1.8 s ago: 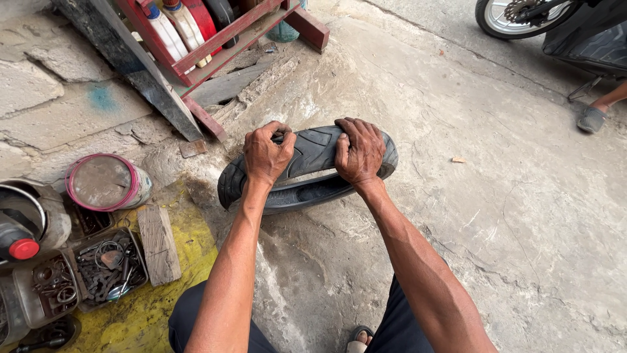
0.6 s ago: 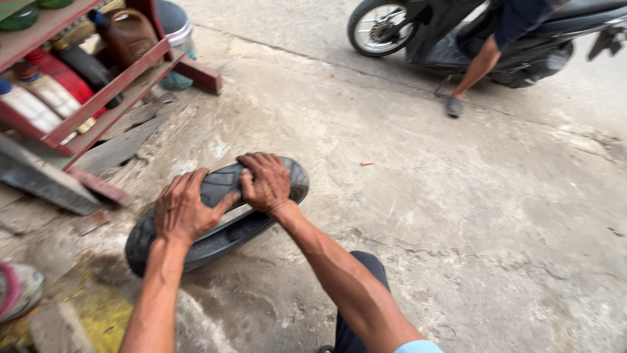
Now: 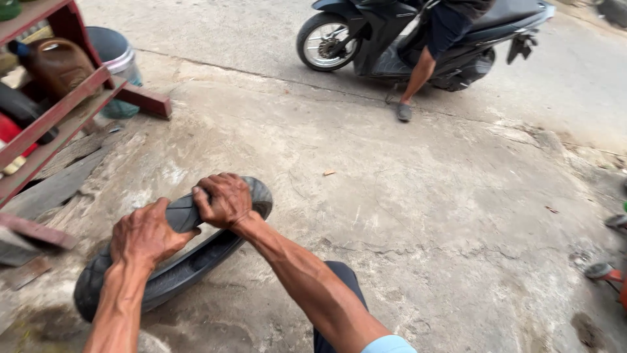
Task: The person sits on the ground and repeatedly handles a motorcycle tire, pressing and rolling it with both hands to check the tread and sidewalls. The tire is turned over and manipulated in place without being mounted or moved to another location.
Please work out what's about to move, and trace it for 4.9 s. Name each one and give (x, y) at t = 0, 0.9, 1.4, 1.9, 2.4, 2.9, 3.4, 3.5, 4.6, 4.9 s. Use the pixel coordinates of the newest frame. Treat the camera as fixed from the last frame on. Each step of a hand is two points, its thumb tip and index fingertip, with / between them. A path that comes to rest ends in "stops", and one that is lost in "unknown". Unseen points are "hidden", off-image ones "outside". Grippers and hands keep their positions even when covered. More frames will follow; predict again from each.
left hand: (199, 233)/(170, 210) (198, 230)/(167, 210) (189, 204)/(168, 194) (189, 191)/(165, 231) (171, 198)/(151, 237) (165, 201)/(150, 240) (157, 203)/(145, 241) (151, 201)/(144, 229) (180, 231)/(145, 222) (182, 230)/(147, 219)
right hand: (196, 191)/(200, 190) (197, 185)/(200, 185) (186, 183)/(203, 191) (193, 186)/(209, 196) (178, 194)/(192, 198) (180, 190)/(189, 198) (174, 190)/(184, 195) (174, 201)/(178, 193) (167, 192)/(183, 195) (171, 190)/(182, 192)

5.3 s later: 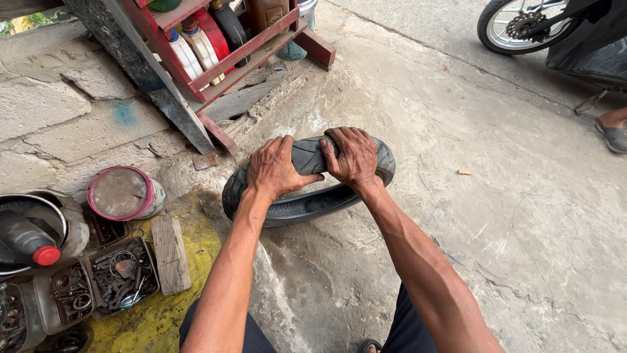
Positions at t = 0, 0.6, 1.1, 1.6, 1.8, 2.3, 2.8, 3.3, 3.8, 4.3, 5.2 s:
black motorcycle tire: (309, 175) (310, 175) (308, 176) (308, 178) (307, 176) (308, 177) (308, 175) (309, 175) (299, 188) (259, 194) (265, 185)
left hand: (321, 180)/(293, 147) (323, 182)/(293, 144) (320, 183)/(291, 147) (319, 184)/(290, 149) (317, 183)/(291, 148) (323, 183)/(295, 148) (321, 183)/(294, 148) (319, 182)/(296, 145) (311, 201)/(281, 156) (258, 204)/(241, 154) (267, 186)/(243, 166)
right hand: (321, 142)/(328, 134) (333, 139)/(327, 112) (328, 138)/(324, 129) (327, 143)/(326, 132) (327, 143)/(327, 134) (334, 143)/(334, 132) (334, 140)/(334, 130) (334, 143)/(336, 132) (332, 189)/(339, 135) (263, 206)/(266, 151) (264, 161)/(280, 151)

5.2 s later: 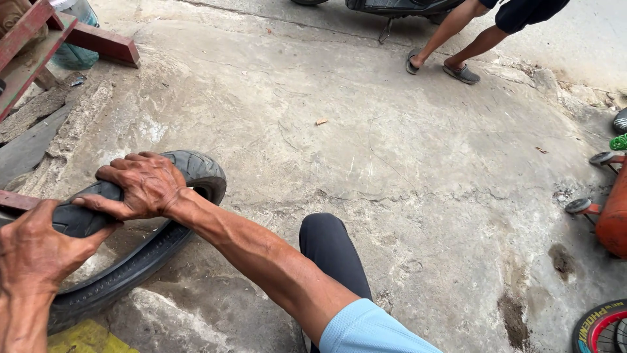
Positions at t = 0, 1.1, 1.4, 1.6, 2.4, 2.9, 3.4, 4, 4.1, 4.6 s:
black motorcycle tire: (108, 230) (115, 224) (112, 229) (112, 231) (121, 226) (112, 229) (126, 231) (109, 233) (111, 232) (131, 218)
left hand: (115, 229)/(66, 223) (139, 220)/(74, 191) (139, 222)/(73, 193) (135, 225)/(74, 203) (134, 220)/(91, 206) (123, 222)/(92, 198) (82, 182)/(71, 218) (73, 184)/(67, 227) (80, 183)/(72, 222) (113, 163)/(102, 190)
right hand: (82, 207)/(104, 184) (102, 187)/(109, 165) (97, 190)/(105, 167) (96, 193)/(105, 172) (112, 185)/(122, 174) (112, 190)/(118, 162) (114, 194)/(116, 170) (102, 196)/(112, 172) (107, 191)/(116, 168) (140, 165)/(142, 155)

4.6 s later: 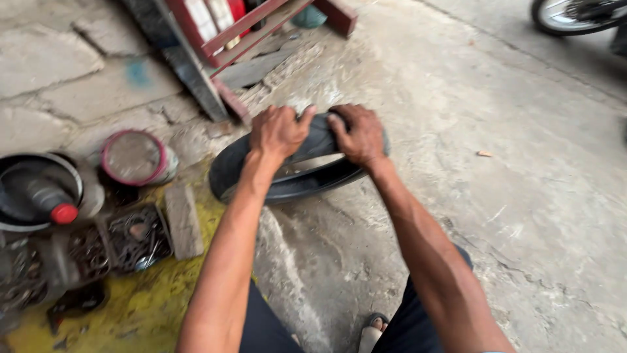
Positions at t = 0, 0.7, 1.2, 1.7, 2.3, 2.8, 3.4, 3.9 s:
black motorcycle tire: (300, 154) (311, 161) (327, 150) (313, 141) (320, 148) (348, 160) (356, 150) (355, 148)
left hand: (313, 107)/(292, 124) (372, 119)/(344, 134) (359, 138)/(324, 122) (312, 119)/(285, 126) (335, 134)/(307, 110) (408, 151)/(370, 126) (421, 136)/(383, 113) (416, 128)/(377, 108)
right hand: (330, 117)/(332, 110) (380, 122)/(376, 117) (409, 115)/(396, 116) (383, 105)/(374, 107) (398, 121)/(387, 119) (446, 140)/(428, 135) (453, 133)/(431, 130) (380, 187)/(377, 193)

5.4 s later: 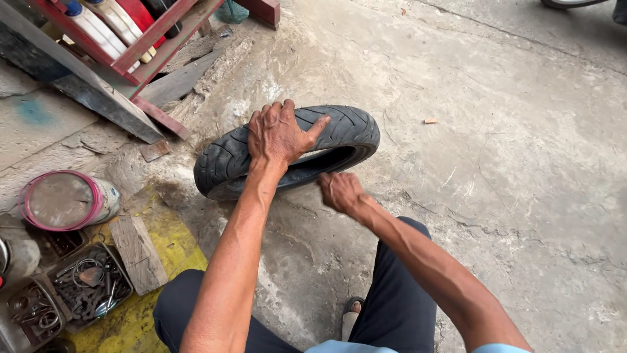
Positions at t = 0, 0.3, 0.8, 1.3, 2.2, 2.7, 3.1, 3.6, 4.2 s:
left hand: (326, 123)/(290, 111) (325, 121)/(288, 108) (337, 121)/(298, 110) stops
right hand: (318, 186)/(319, 181) (327, 173)/(334, 166) (381, 140)/(374, 153) (375, 129)/(371, 146) (372, 138)/(387, 143) (416, 109)/(425, 122) (421, 104)/(422, 102) (412, 106)/(417, 117) (341, 172)/(332, 183)

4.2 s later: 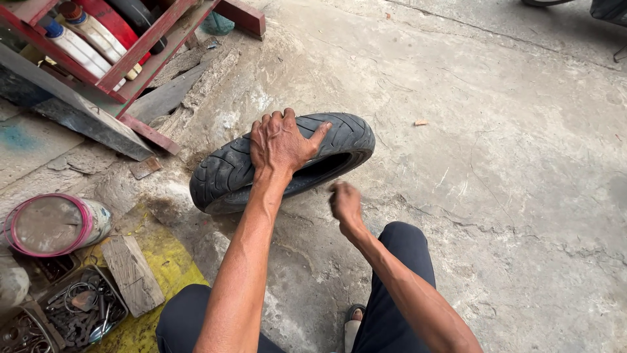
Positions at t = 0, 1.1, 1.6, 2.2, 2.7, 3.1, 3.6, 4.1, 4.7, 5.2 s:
black motorcycle tire: (282, 162) (281, 175) (268, 163) (250, 167) (272, 162) (280, 161) (279, 166) (261, 171) (230, 182) (229, 184)
left hand: (327, 128)/(288, 117) (320, 158)/(282, 150) (289, 136)/(256, 136) (245, 144)/(217, 146) (301, 136)/(268, 130) (335, 134)/(296, 121) (316, 138)/(275, 120) (271, 153)/(242, 141) (187, 184)/(172, 184) (183, 190)/(176, 190)
right hand: (334, 179)/(326, 191) (322, 198)/(318, 201) (289, 112)/(292, 117) (245, 124)/(252, 125) (304, 114)/(304, 120) (336, 112)/(329, 116) (318, 116)/(314, 120) (275, 127)/(279, 129) (183, 169)/(198, 164) (179, 177)/(197, 165)

